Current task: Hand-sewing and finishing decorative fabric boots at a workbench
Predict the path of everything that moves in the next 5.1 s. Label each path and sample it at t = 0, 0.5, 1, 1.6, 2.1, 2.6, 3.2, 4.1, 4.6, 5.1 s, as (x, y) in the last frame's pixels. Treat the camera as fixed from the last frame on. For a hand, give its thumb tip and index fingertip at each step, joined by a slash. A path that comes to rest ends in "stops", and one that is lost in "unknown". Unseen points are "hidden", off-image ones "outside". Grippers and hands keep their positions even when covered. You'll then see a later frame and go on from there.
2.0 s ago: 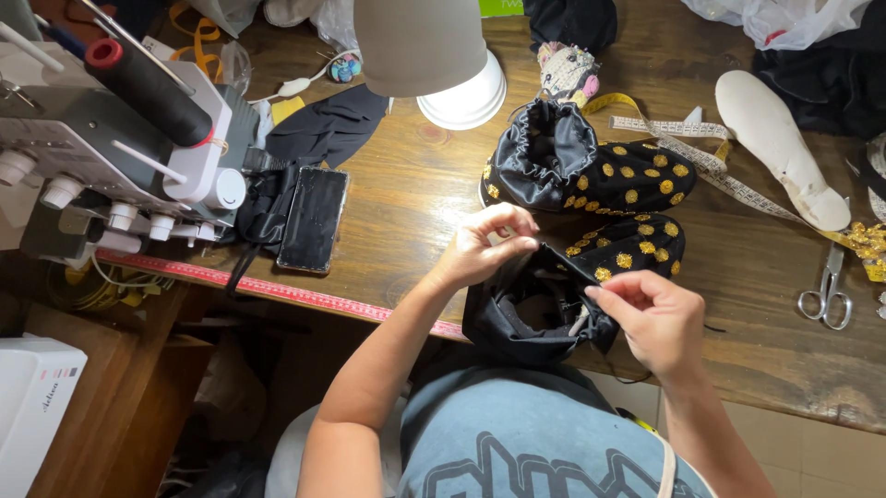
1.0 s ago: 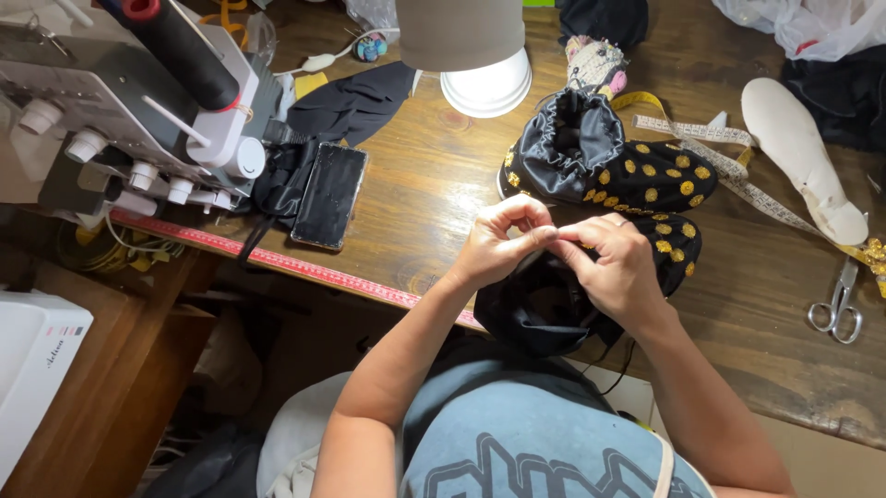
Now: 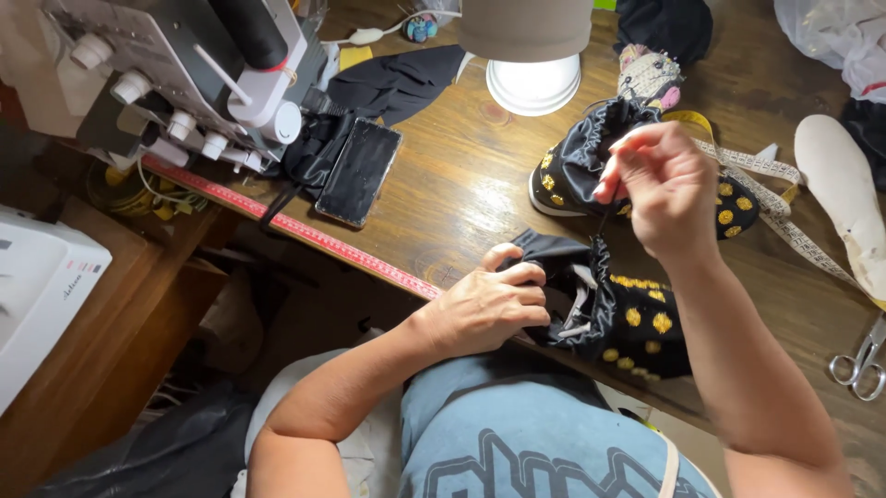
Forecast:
black boot with gold sequins: (602, 307) (596, 306) (608, 300) (613, 315) (609, 315) (614, 317) (618, 319) (603, 316) (573, 265) (566, 285)
small metal safety pin: (613, 155) (631, 235) (612, 220) (591, 234) hidden hidden hidden hidden hidden hidden
left hand: (540, 342)/(541, 322) (548, 244)/(518, 261) (573, 235)/(569, 212) (580, 244)/(587, 227) (585, 240)/(591, 224) (591, 240)/(589, 222) (605, 239)/(600, 225) (550, 261)/(527, 247) (609, 218)/(620, 179) (705, 289)/(716, 271)
right hand: (617, 148)/(618, 153) (634, 238)/(630, 228) (622, 227)/(618, 226) (607, 234)/(598, 232) (614, 235)/(610, 234) (614, 235)/(605, 237) (606, 231)/(599, 231) (654, 223)/(651, 220) (709, 240)/(707, 236) (719, 297)/(728, 296)

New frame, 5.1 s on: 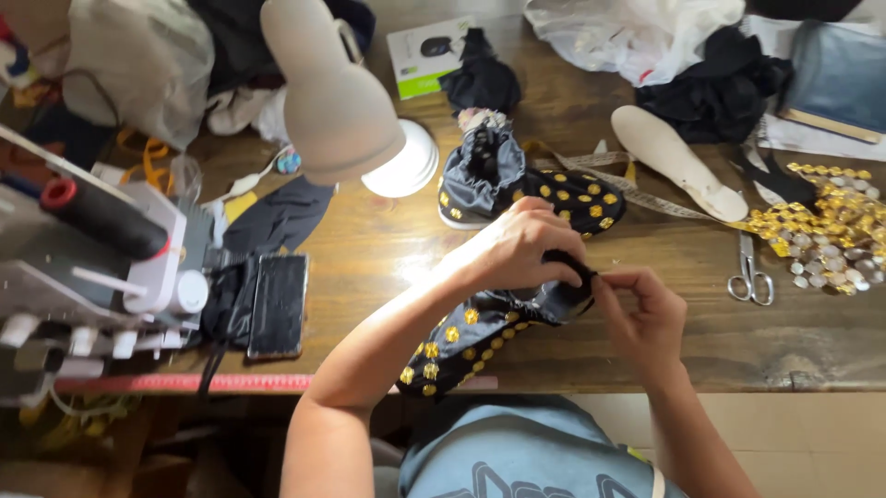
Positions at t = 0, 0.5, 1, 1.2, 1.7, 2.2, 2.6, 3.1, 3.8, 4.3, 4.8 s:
left hand: (582, 282)/(584, 264) (571, 288)/(569, 287) (562, 290)/(563, 276) (576, 283)/(573, 276) (571, 263)/(566, 260) (573, 274)/(568, 265) (583, 280)/(582, 272) (581, 287)/(573, 264) (567, 273)/(566, 265) (562, 270)/(564, 258) (562, 269)/(560, 260)
right hand: (601, 281)/(608, 276) (571, 294)/(576, 291) (582, 294)/(585, 287) (586, 285)/(592, 280) (578, 309)/(584, 279) (572, 290)/(574, 279) (579, 278)/(579, 263) (567, 279)/(572, 267) (565, 270)/(561, 258) (568, 270)/(567, 263) (565, 283)/(572, 274)

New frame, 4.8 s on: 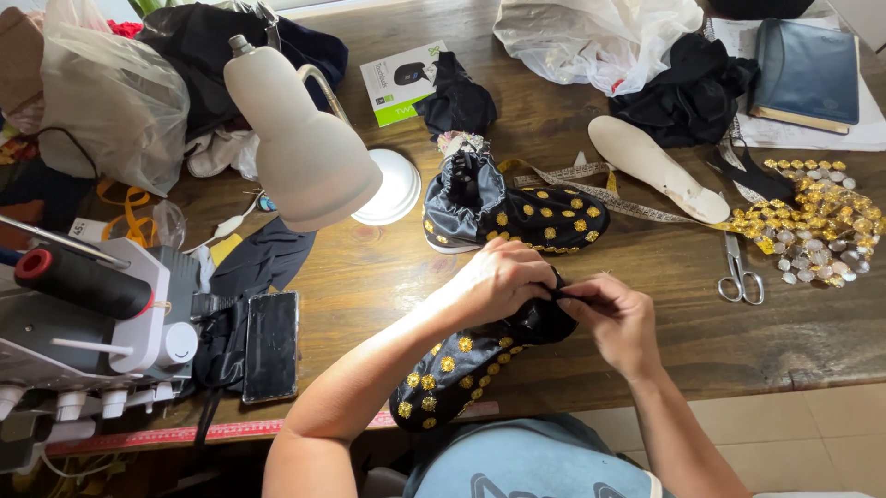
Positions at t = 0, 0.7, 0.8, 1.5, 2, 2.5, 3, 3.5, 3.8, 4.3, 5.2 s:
left hand: (552, 293)/(550, 284) (544, 289)/(542, 281) (545, 292)/(545, 285) (542, 297)/(539, 280) (549, 301)/(546, 279) (545, 285)/(546, 274) (543, 288)/(542, 278) (545, 289)/(545, 266) (549, 286)/(560, 269) (538, 277)/(537, 262) (538, 276)/(537, 268)
right hand: (556, 305)/(563, 296) (555, 296)/(553, 291) (553, 302)/(549, 297) (557, 290)/(552, 287) (546, 292)/(540, 285) (544, 291)/(544, 277) (542, 287)/(540, 277) (545, 294)/(553, 273) (542, 300)/(552, 288) (545, 286)/(552, 272) (536, 285)/(543, 272)

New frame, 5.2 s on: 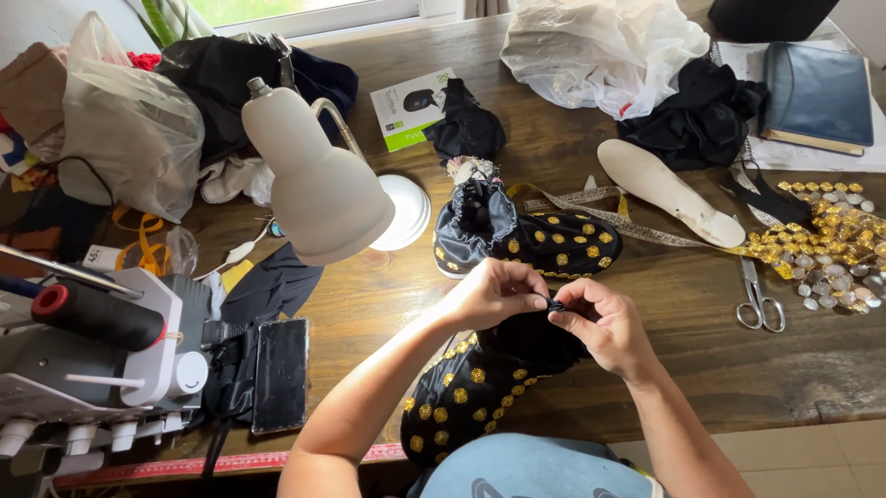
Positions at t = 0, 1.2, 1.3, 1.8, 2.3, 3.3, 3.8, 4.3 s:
black boot with gold sequins: (487, 371) (490, 373) (490, 371) (486, 376) (481, 370) (537, 378) (545, 357) (521, 358)
small metal safety pin: hidden hidden hidden hidden (496, 262) (431, 318) (455, 391) hidden
left hand: (550, 306)/(548, 297) (548, 300)/(552, 298) (546, 290)/(551, 289) (548, 286)/(550, 289) (494, 262)/(502, 269) (402, 323)/(417, 325) (445, 406)/(451, 409) (420, 378)/(427, 394)
right hand: (548, 315)/(555, 301) (553, 316)/(563, 305) (556, 315)/(569, 308) (544, 319)/(567, 285) (560, 325)/(566, 317) (523, 287)/(510, 282) (463, 399)/(459, 387) (441, 390)/(425, 385)

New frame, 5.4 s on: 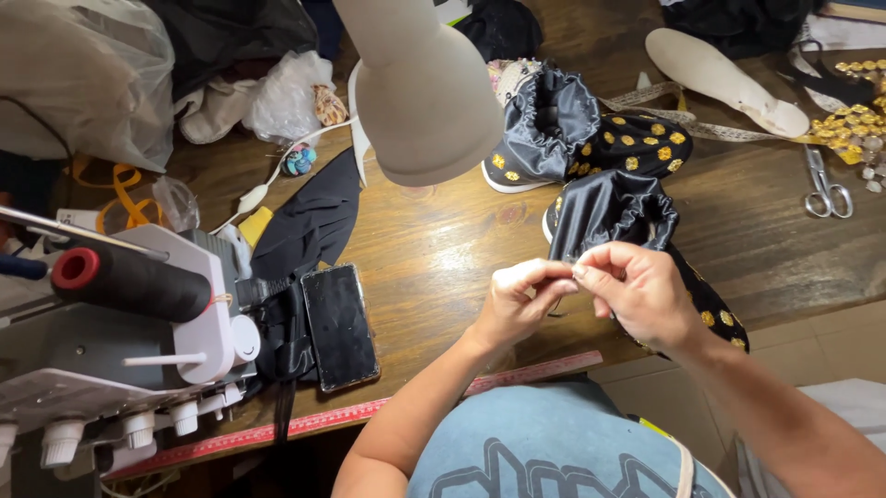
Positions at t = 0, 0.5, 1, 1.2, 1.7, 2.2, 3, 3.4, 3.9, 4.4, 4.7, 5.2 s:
black boot with gold sequins: (637, 249) (631, 262) (609, 235) (609, 235) (609, 235) (609, 235) (640, 269) (663, 273) (654, 267) (637, 273) (638, 275) (636, 260)
small metal safety pin: (574, 273) (610, 253) (527, 49) hidden hidden hidden hidden hidden hidden hidden hidden hidden
left hand: (576, 281)/(578, 268) (553, 277)/(557, 279) (555, 301)/(559, 296) (553, 300)/(562, 290) (565, 283)/(560, 280) (543, 309)/(548, 305) (532, 304)/(541, 293) (596, 235)/(562, 244) (602, 288)/(569, 281) (572, 272)/(572, 272) (569, 278)/(575, 282) (561, 272)/(561, 272)
right hand: (583, 268)/(579, 273) (618, 250)/(616, 256) (559, 38)/(547, 47) (531, 59)/(523, 65) (514, 74)/(498, 80) (552, 41)/(547, 57) (546, 283)/(530, 293) (561, 286)/(555, 306) (556, 315)/(564, 315) (540, 315)/(553, 315) (551, 321)/(558, 319) (577, 255)/(581, 252)

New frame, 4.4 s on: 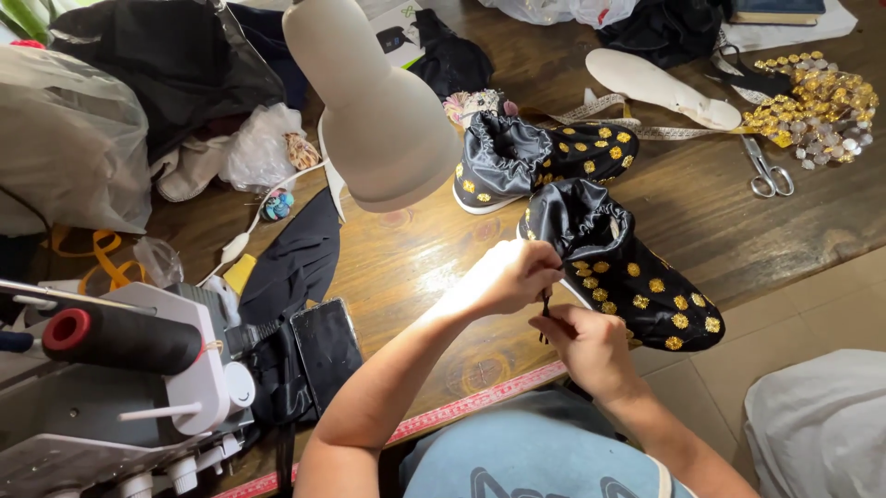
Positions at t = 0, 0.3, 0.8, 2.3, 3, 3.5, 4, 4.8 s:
left hand: (557, 274)/(557, 274) (555, 279)/(561, 282) (546, 275)/(547, 274) (553, 292)/(573, 289) (537, 281)/(544, 276) (543, 289)/(545, 289) (509, 263)/(498, 244) (580, 249)/(586, 249)
right hand: (534, 320)/(546, 318) (545, 324)/(551, 321) (559, 256)/(562, 253) (585, 297)/(558, 296) (548, 272)/(541, 269) (545, 297)/(540, 290) (562, 291)/(566, 288) (672, 237)/(635, 239)

